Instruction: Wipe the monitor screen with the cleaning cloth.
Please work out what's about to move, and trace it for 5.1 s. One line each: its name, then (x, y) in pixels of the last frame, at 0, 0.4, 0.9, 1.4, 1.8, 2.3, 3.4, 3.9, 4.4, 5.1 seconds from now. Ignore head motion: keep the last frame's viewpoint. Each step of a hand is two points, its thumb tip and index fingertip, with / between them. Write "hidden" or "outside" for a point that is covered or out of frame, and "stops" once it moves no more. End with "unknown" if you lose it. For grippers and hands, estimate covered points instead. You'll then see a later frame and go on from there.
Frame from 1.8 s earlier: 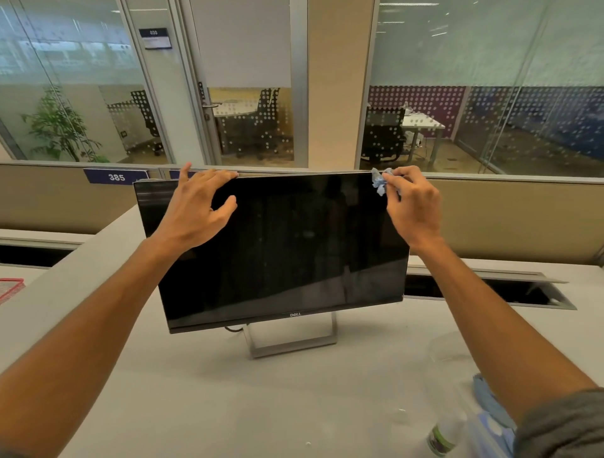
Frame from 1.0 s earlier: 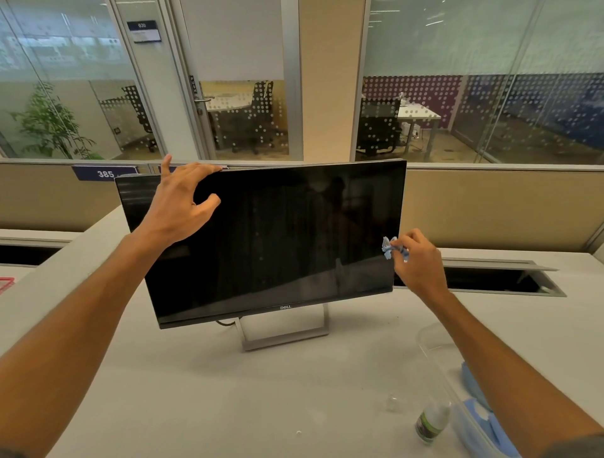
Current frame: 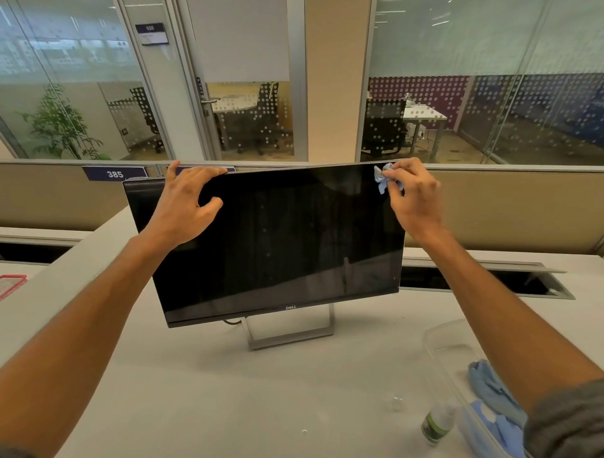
small light blue cleaning cloth: (385, 178) (382, 257) (394, 213) (387, 206) (388, 289) (369, 181) (344, 201) (297, 203) (320, 186) (233, 194)
left hand: (219, 196)/(225, 169) (219, 195)/(225, 170) (219, 196)/(224, 170) (218, 196)/(224, 170) (219, 196)/(224, 170) (218, 198)/(224, 170) (219, 245)/(224, 203) (201, 273)/(205, 233) (180, 279)/(174, 240) (170, 291)/(162, 251)
right hand: (390, 182)/(387, 174) (384, 265)/(384, 258) (400, 217)/(402, 207) (389, 212)/(389, 205) (389, 294)/(390, 287) (374, 177)/(373, 163) (353, 198)/(358, 184) (293, 214)/(301, 195) (332, 195)/(339, 179) (234, 205)/(238, 188)

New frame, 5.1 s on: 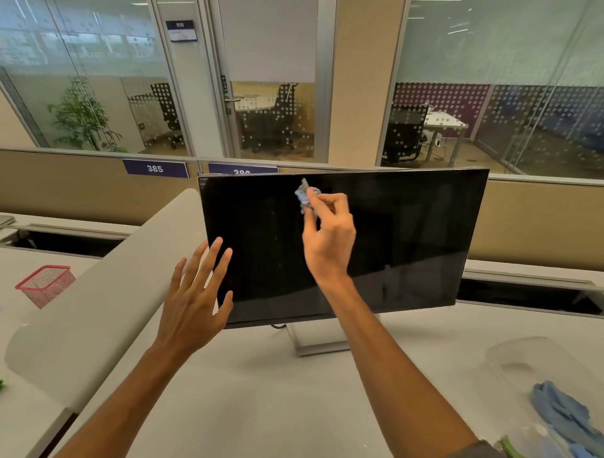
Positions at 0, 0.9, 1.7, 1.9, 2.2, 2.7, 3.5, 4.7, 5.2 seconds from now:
small light blue cleaning cloth: (306, 195) (273, 197) (444, 184) (468, 188) (327, 222) (264, 235) (307, 244) (318, 236) (295, 236)
left hand: (232, 292)/(226, 250) (240, 295)/(228, 249) (239, 295)/(228, 251) (239, 296)/(228, 251) (239, 297)/(225, 252) (243, 300)/(229, 251) (246, 299)/(239, 256) (254, 296)/(252, 253) (255, 299)/(252, 254)
right hand: (307, 207)/(311, 190) (287, 206)/(286, 190) (448, 190)/(454, 178) (461, 192)/(470, 181) (331, 230)/(333, 218) (282, 238)/(282, 230) (310, 251)/(310, 243) (323, 239)/(328, 232) (297, 243)/(300, 230)

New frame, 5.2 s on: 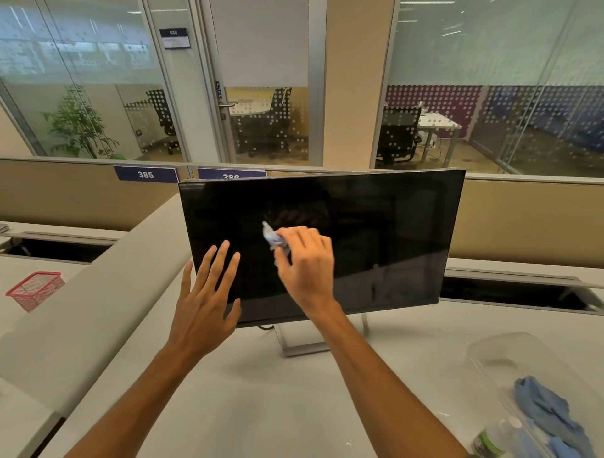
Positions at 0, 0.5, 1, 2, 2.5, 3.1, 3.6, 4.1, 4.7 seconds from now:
small light blue cleaning cloth: (275, 238) (353, 211) (350, 221) (290, 275) (295, 276) (267, 311) (369, 294) (255, 267) (327, 253)
left hand: (238, 301)/(234, 256) (239, 298)/(234, 256) (243, 299)/(235, 256) (237, 314)/(223, 270) (225, 320)/(209, 277) (227, 325)/(211, 278) (224, 327)/(209, 279) (237, 319)/(226, 270) (237, 318)/(226, 271)
right hand: (277, 245)/(280, 232) (362, 215)/(367, 205) (354, 227)/(358, 217) (291, 277)/(297, 275) (301, 279)/(308, 282) (266, 315)/(273, 313) (363, 299)/(373, 299) (260, 270)/(265, 264) (319, 256)/(324, 250)

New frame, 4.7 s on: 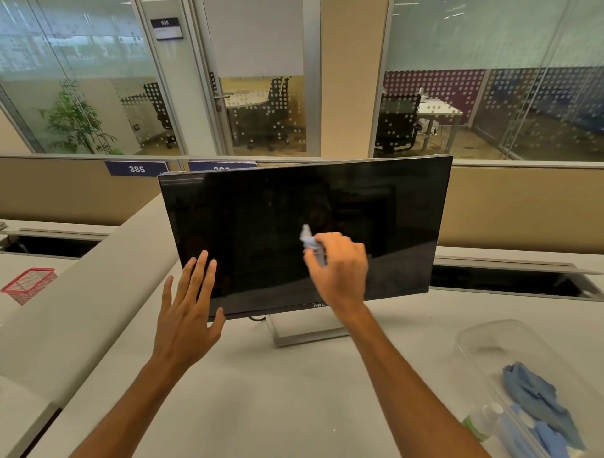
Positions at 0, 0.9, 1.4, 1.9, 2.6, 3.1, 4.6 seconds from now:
small light blue cleaning cloth: (312, 244) (394, 222) (261, 290) (314, 284) (222, 322) (262, 313) (427, 277)
left hand: (224, 310)/(212, 263) (228, 311)/(216, 263) (237, 320)/(226, 269) (240, 323)/(229, 273) (222, 341)/(207, 296) (221, 343)/(210, 296) (260, 351)/(250, 302)
right hand: (304, 246)/(309, 241) (393, 220)/(400, 214) (260, 293)/(269, 295) (314, 288)/(322, 290) (224, 334)/(229, 322) (266, 323)/(271, 315) (424, 283)/(431, 278)

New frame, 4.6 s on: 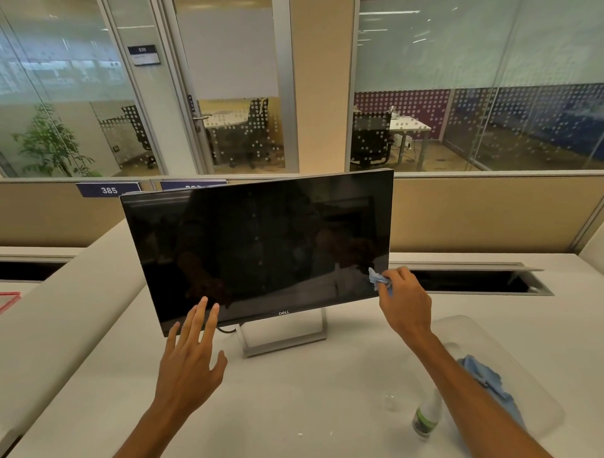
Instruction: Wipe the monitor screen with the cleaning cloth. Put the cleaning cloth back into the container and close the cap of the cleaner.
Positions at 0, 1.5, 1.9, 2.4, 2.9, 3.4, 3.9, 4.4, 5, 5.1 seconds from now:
small light blue cleaning cloth: (379, 280) (465, 374) stops
small spray bottle with green label: (428, 415) (428, 415) (428, 415) (428, 414) (429, 417) (430, 418) (430, 417) (435, 408) (464, 350) (462, 362)
small clear bottle cap: (389, 402) (389, 402) (389, 402) (389, 402) (387, 382) (398, 362) (412, 376) (434, 378) (475, 327) (470, 340)
left hand: (224, 359)/(214, 312) (294, 388)/(281, 361) (344, 408)/(333, 379) (393, 403)/(380, 375) (397, 382)/(389, 372) (399, 359)/(403, 345) (418, 379)/(414, 367) (441, 386)/(436, 367) (394, 378)/(391, 364) (388, 382)/(385, 368)
right hand: (378, 285)/(384, 280) (454, 335)/(457, 324) (442, 371)/(442, 362) (425, 413)/(433, 385) (431, 408)/(431, 390) (426, 405)/(407, 385) (448, 392)/(406, 400) (442, 365)/(420, 397) (466, 340)/(458, 338) (462, 344)/(458, 343)

